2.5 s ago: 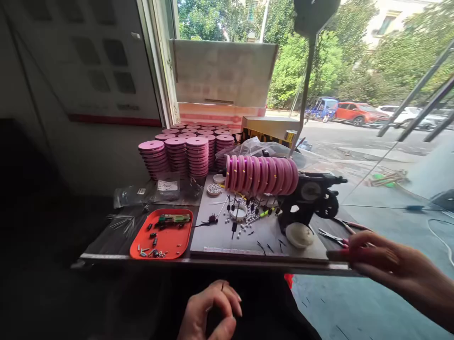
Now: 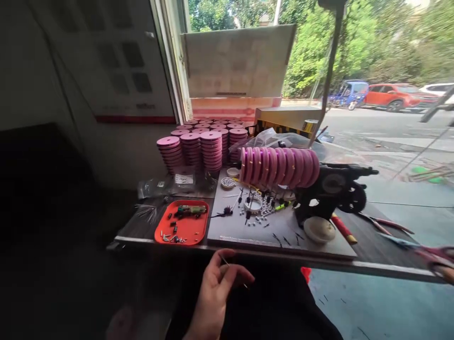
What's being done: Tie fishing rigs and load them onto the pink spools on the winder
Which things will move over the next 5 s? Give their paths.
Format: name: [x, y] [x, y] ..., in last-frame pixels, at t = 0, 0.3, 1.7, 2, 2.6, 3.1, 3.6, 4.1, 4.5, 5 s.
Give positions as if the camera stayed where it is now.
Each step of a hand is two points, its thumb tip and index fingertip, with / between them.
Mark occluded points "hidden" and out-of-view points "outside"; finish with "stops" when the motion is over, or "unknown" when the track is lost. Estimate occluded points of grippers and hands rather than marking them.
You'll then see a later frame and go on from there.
pink-handled scissors: hidden [297, 286] [273, 279] [277, 275] [328, 257] [380, 239] stops
long thin metal needle: [231, 269] [237, 281] [236, 286] [236, 286] [239, 278] [239, 276] [239, 264] [240, 253] [240, 245] [240, 242]
thin fishing line rig with black stopper: hidden [235, 268] [242, 271] [240, 271] [240, 266] [241, 266] [243, 258] [245, 250] [247, 244] [245, 241]
left hand: [237, 261]/[234, 255] [240, 266]/[240, 275] [241, 274]/[241, 280] [240, 272]/[241, 279] [242, 265]/[245, 268] [246, 270]/[249, 270] [225, 227]/[236, 226] [246, 249]/[254, 245] [246, 244]/[251, 255] [245, 244]/[246, 264]

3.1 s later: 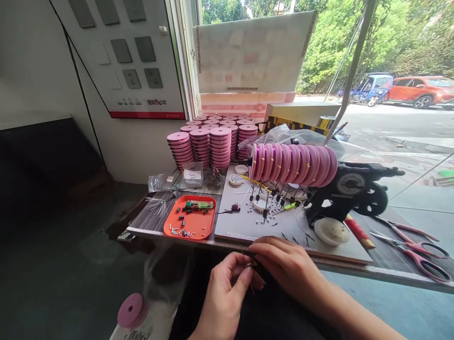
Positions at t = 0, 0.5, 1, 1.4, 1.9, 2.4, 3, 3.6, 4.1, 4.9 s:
long thin metal needle: [248, 272] [248, 261] [248, 250] [248, 242] [248, 240] hidden hidden hidden hidden [243, 217]
thin fishing line rig with black stopper: [250, 263] [252, 254] [255, 247] [256, 241] [255, 238] hidden hidden hidden hidden hidden
left hand: [256, 267]/[258, 267] [235, 224]/[245, 223] [256, 246]/[264, 243] [256, 241]/[261, 253] [255, 241]/[255, 261] [249, 214]/[251, 213] [232, 315]/[232, 325] [218, 252]/[222, 257] [246, 277]/[242, 274] [235, 217]/[239, 214]
right hand: [262, 256]/[252, 254] [272, 231]/[270, 236] [264, 241]/[262, 249] [261, 238]/[262, 248] [258, 236]/[263, 250] [268, 228]/[266, 235] [242, 293]/[243, 304] [252, 277]/[250, 288] [251, 271]/[251, 283] [250, 282]/[251, 293]

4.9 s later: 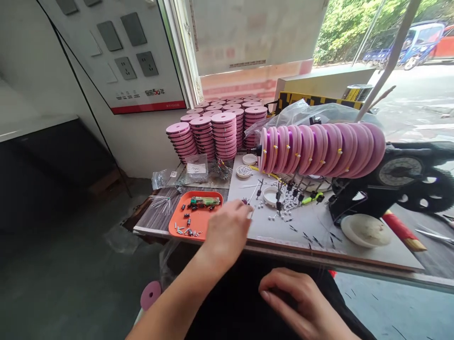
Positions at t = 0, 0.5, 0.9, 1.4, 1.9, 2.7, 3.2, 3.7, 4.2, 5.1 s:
thin fishing line rig with black stopper: hidden hidden hidden [253, 264] [252, 268] [252, 277] [253, 280] [252, 281] [252, 279] [253, 278]
left hand: [242, 215]/[247, 211] [231, 229]/[228, 210] [234, 236]/[235, 220] [248, 251]/[245, 269] [233, 212]/[233, 213] [251, 280]/[248, 272] [252, 281]/[252, 282] [251, 281]/[250, 285] [253, 280]/[251, 279] [255, 280]/[255, 287]
right hand: [262, 292]/[263, 302] [258, 294]/[260, 306] [257, 281]/[256, 291] [259, 268]/[254, 273] [262, 260]/[260, 269] [264, 280]/[258, 286] [261, 279]/[256, 287] [283, 257]/[277, 260] [272, 216]/[272, 222] [255, 275]/[252, 279]

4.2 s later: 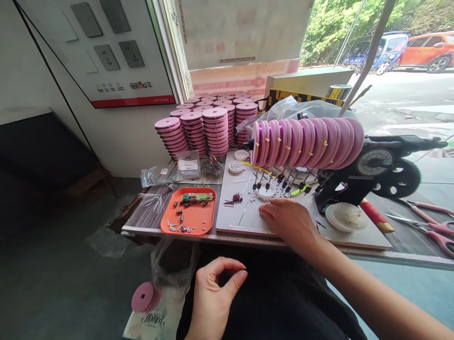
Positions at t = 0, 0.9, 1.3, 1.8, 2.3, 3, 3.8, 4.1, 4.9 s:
thin fishing line rig with black stopper: [246, 270] [247, 268] [246, 268] [246, 269] [245, 271] [247, 284] [245, 267] [245, 267] [242, 262]
small white bead: hidden [249, 265] [248, 266] [248, 266] [246, 270] [246, 286] [246, 266] [246, 266] hidden
left hand: [247, 270]/[245, 270] [248, 270]/[249, 276] [247, 270]/[248, 275] [248, 272]/[248, 277] [247, 273]/[248, 282] [248, 270]/[244, 272] [247, 267]/[245, 272] [246, 268]/[245, 272] [240, 262]/[238, 268]
right hand: [263, 209]/[264, 215] [249, 264]/[246, 269] [248, 265]/[246, 270] [248, 264]/[245, 270] [247, 267]/[248, 276] [260, 306]/[236, 300] [248, 265]/[246, 270] [246, 264]/[245, 270] [257, 226]/[253, 229]

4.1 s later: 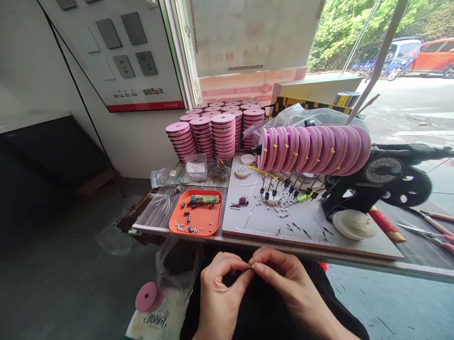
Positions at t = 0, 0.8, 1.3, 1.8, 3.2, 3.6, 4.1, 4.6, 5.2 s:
left hand: [253, 268]/[251, 273] [247, 262]/[244, 268] [243, 257]/[241, 262] [264, 274]/[259, 259] [254, 271]/[249, 264] [254, 272]/[251, 271] [250, 272]/[248, 273] [249, 271]/[247, 274] [247, 272]/[247, 277]
right hand: [254, 264]/[252, 269] [264, 228]/[260, 231] [273, 234]/[261, 214] [263, 287]/[258, 232] [258, 267]/[255, 274] [257, 267]/[255, 274] [257, 272]/[254, 279] [258, 271]/[255, 278] [255, 271]/[250, 277]

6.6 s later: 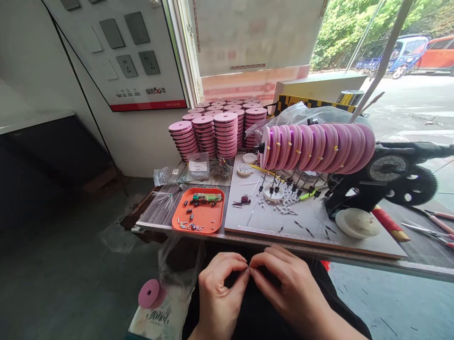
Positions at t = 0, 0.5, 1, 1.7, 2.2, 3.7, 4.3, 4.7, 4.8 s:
thin fishing line rig with black stopper: [249, 267] [252, 264] [249, 268] [249, 266] [241, 267] [240, 264] [243, 263] [245, 260] [244, 259]
left hand: [247, 268]/[251, 274] [248, 266]/[250, 275] [248, 268]/[251, 277] [245, 270]/[246, 268] [238, 265]/[241, 276] [209, 218]/[212, 220] [214, 218]/[214, 224] [236, 251]/[232, 259] [237, 253]/[233, 261]
right hand: [255, 266]/[253, 275] [257, 266]/[253, 267] [254, 266]/[254, 278] [254, 262]/[259, 274] [246, 264]/[245, 277] [247, 261]/[248, 272] [248, 260]/[249, 271] [251, 259]/[250, 268] [250, 257]/[250, 266]

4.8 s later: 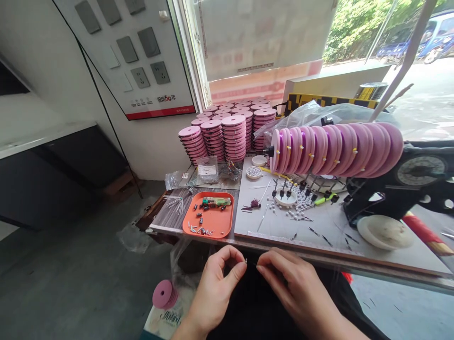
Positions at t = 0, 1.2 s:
tiny metal swivel: [246, 260] [255, 269]
left hand: [247, 259]/[244, 267] [253, 269]/[255, 276]

